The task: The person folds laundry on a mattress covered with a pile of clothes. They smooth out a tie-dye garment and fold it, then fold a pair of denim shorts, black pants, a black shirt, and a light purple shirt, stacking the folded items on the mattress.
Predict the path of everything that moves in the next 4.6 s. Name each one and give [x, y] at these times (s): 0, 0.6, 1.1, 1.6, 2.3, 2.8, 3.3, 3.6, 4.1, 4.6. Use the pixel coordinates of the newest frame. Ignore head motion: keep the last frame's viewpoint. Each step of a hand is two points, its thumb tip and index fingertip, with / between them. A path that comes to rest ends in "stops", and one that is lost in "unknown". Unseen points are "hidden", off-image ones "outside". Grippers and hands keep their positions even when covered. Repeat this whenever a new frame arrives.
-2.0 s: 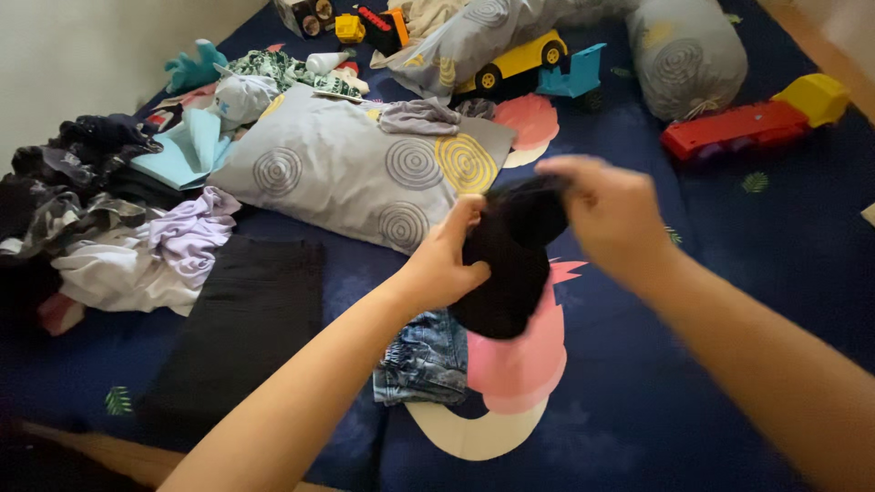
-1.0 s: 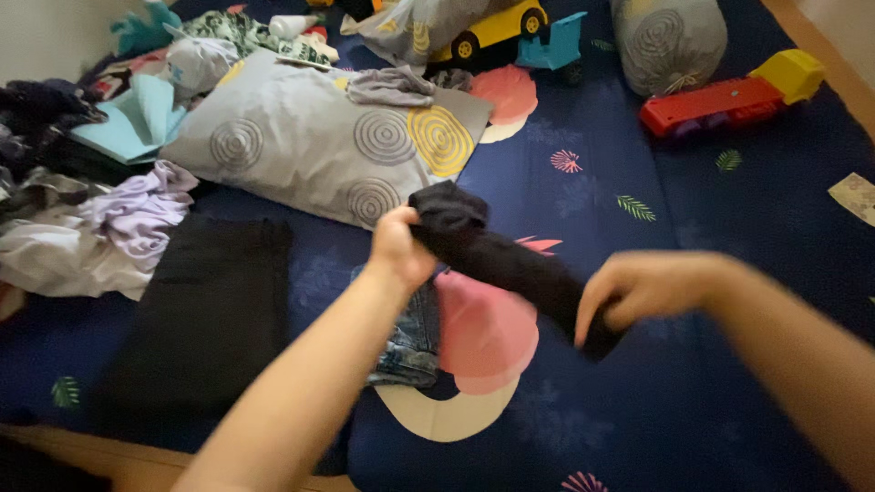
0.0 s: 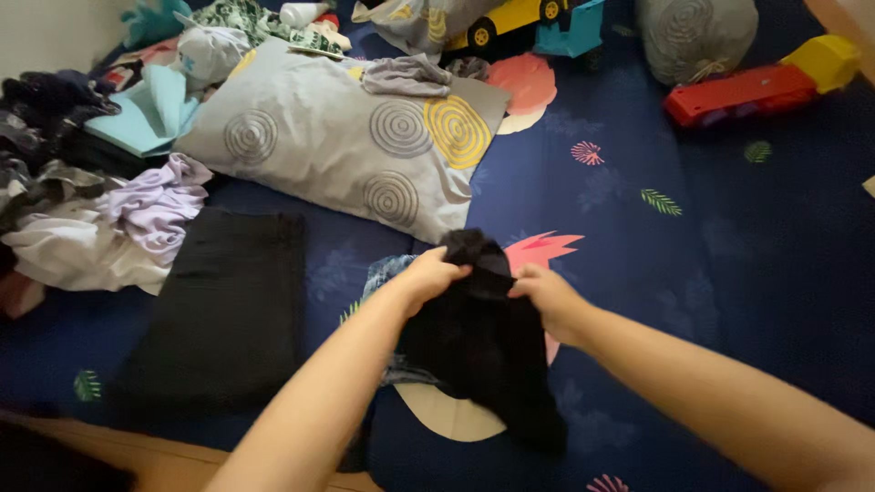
small black T-shirt: [481, 339] [461, 255] [501, 288] [516, 282] [491, 285] [468, 266] [441, 249] [446, 254] [469, 249] [441, 238]
left hand: [473, 271]/[470, 264] [447, 206]/[458, 197] [461, 292]/[480, 251] [456, 205]/[490, 219] [468, 257]/[473, 240] [429, 216]/[460, 223] [431, 247]/[445, 220] [432, 218]/[437, 197] [413, 198]/[451, 203] [391, 167]/[447, 175]
right hand: [510, 291]/[506, 281] [490, 259]/[477, 223] [529, 204]/[515, 223] [545, 193]/[555, 212] [502, 194]/[499, 197] [495, 184]/[497, 163] [481, 230]/[482, 228] [472, 229]/[478, 200] [514, 189]/[508, 164] [506, 175]/[497, 181]

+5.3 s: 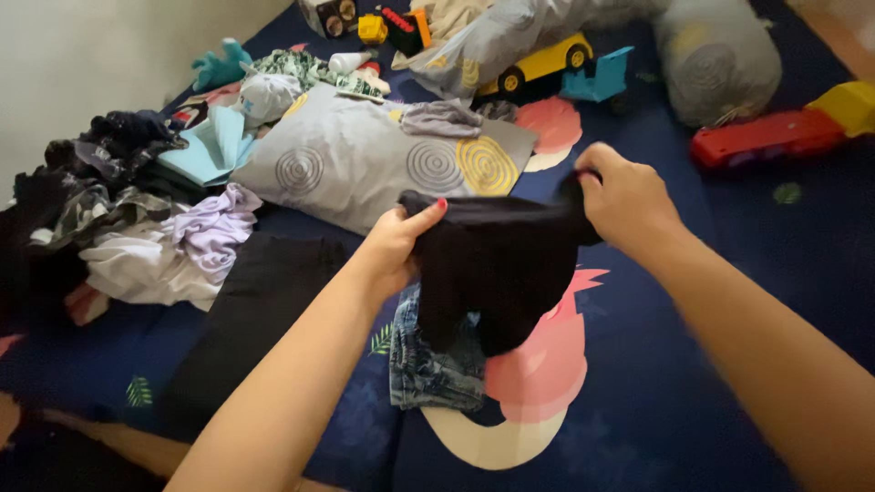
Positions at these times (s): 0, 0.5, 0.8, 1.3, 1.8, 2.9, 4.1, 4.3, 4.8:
small black T-shirt: [495, 262] [505, 233] [512, 157] [564, 292] [560, 297] [598, 260] [613, 341] [608, 338] [601, 322]
left hand: [438, 205]/[443, 210] [434, 161]/[408, 145] [396, 143]/[391, 138] [553, 402]/[564, 391] [467, 322]/[477, 311] [449, 168]/[471, 156] [504, 312]/[504, 307] [523, 297]/[524, 273] [543, 310]/[528, 271]
right hand: [587, 171]/[587, 161] [607, 141]/[606, 129] [668, 81]/[674, 72] [688, 299]/[683, 297] [599, 407]/[607, 388] [772, 181]/[742, 170] [674, 293]/[669, 304] [639, 254]/[639, 261] [616, 275]/[613, 256]

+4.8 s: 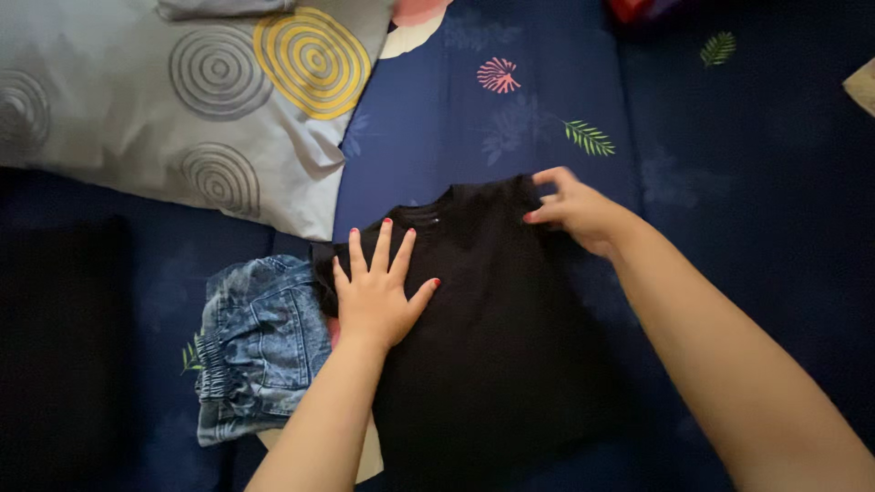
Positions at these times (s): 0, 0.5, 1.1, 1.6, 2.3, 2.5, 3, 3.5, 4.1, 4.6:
small black T-shirt: [485, 328] [500, 323] [494, 325] [495, 317] [479, 337] [484, 337] [517, 199] [528, 357] [518, 374] [540, 365]
left hand: [434, 282]/[410, 229] [435, 283]/[411, 230] [438, 284]/[415, 231] [437, 284]/[411, 230] [341, 240]/[326, 238] [317, 224]/[289, 215] [341, 409]/[300, 412] [477, 439]/[469, 411] [389, 396]/[375, 330] [451, 289]/[452, 266]
right hand: [533, 212]/[534, 179] [585, 181]/[632, 124] [551, 162]/[545, 162] [598, 200]/[595, 132] [530, 204]/[522, 183] [602, 163]/[590, 145] [823, 80]/[793, 48] [650, 269]/[652, 257] [677, 470]/[646, 458] [646, 254]/[670, 239]

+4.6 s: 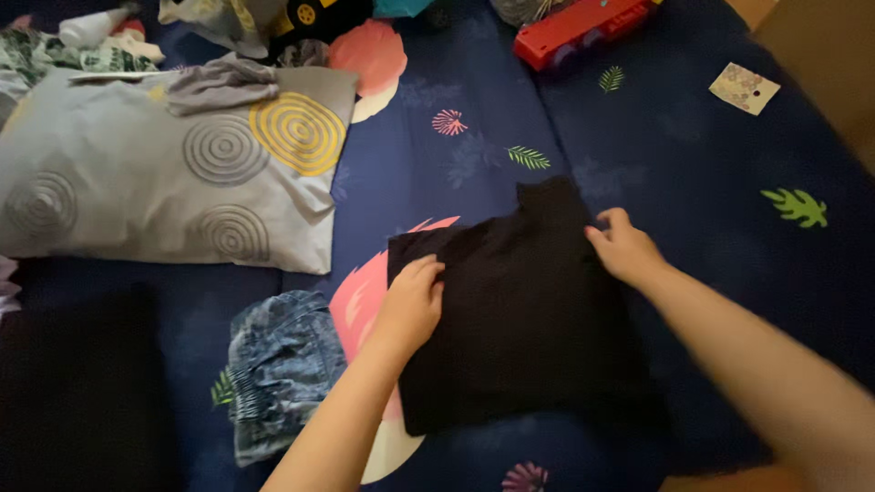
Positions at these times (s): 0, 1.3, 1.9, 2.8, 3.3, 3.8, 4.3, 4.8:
blue denim shorts: [284, 373] [284, 373] [284, 373] [284, 373] [310, 369] [353, 328] [588, 266] [579, 268]
left hand: [440, 286]/[437, 267] [478, 305]/[446, 262] [515, 340]/[486, 293] [304, 350]/[281, 338] [297, 390]/[296, 374] [330, 341]/[343, 294] [559, 255]/[546, 222] [547, 255]/[531, 237]
right hand: [588, 233]/[605, 220] [629, 283]/[641, 297] [620, 300]/[631, 275] [347, 364]/[353, 334] [369, 365]/[375, 338] [419, 276]/[403, 227] [619, 274]/[635, 208] [610, 274]/[620, 226]

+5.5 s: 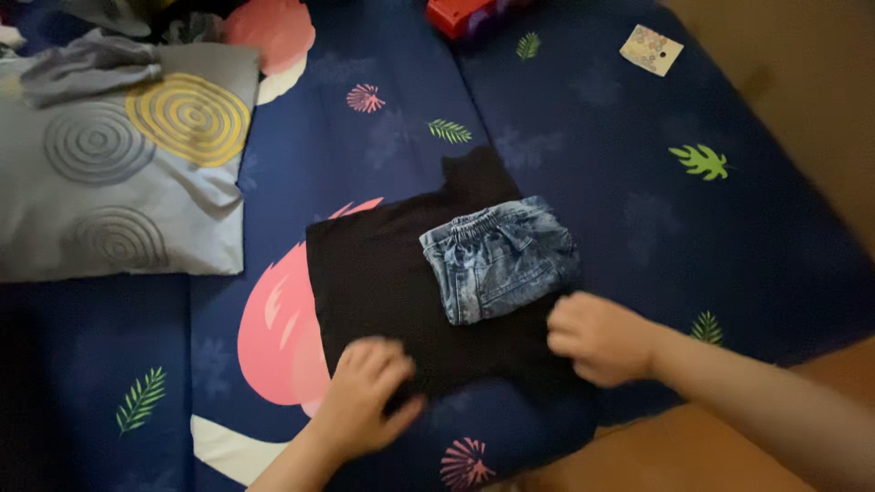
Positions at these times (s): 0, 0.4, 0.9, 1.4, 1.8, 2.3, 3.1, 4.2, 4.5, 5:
small black T-shirt: [440, 294] [442, 290] [433, 278] [426, 275] [430, 271] [433, 267] [432, 260] [433, 281] [437, 277] [443, 281]
blue denim shorts: [499, 258] [499, 258] [499, 258] [499, 258] [499, 258] [468, 239] [457, 259] stops
left hand: [416, 395]/[409, 359] [368, 399]/[369, 388] [344, 350]/[323, 318] [340, 362]/[330, 333] [336, 339]/[332, 310] [448, 355]/[430, 300] [321, 222]/[327, 212] [386, 288]/[358, 252] [369, 280]/[338, 252] [352, 274]/[327, 281]
right hand: [576, 351]/[564, 343] [598, 352]/[581, 345] [551, 246]/[552, 232] [539, 250]/[540, 247] [549, 258]/[551, 247] [484, 217]/[481, 197] [494, 168]/[484, 153] [446, 277]/[427, 243] [446, 275]/[428, 253] [451, 295]/[426, 252]

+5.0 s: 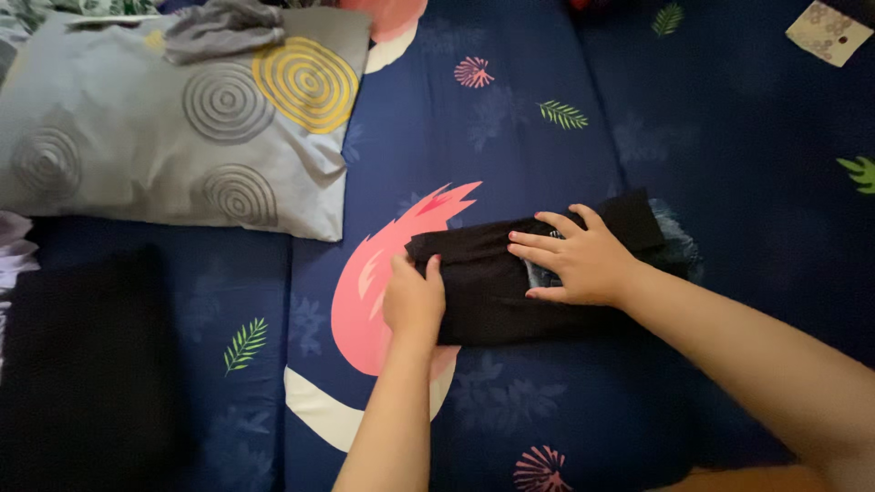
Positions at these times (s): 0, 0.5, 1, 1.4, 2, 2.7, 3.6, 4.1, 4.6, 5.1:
small black T-shirt: [526, 280] [640, 277] [589, 257] [589, 266] [605, 259] [543, 293] [534, 272] [536, 269] [531, 270] [538, 271]
left hand: [434, 257]/[407, 260] [563, 226]/[564, 183] [662, 272]/[630, 205] [539, 239]/[494, 228] [654, 334]/[601, 232] [474, 332]/[441, 305] [608, 241]/[635, 200] [613, 248]/[619, 247] [614, 246]/[585, 236] [459, 234]/[451, 224]
right hand: [532, 296]/[512, 246] [630, 174]/[601, 167] [622, 219]/[621, 206] [628, 211]/[634, 204] [647, 244]/[658, 214] [478, 205]/[470, 194] [662, 296]/[672, 273] [667, 259]/[647, 251] [644, 232]/[639, 201] [512, 268]/[513, 215]

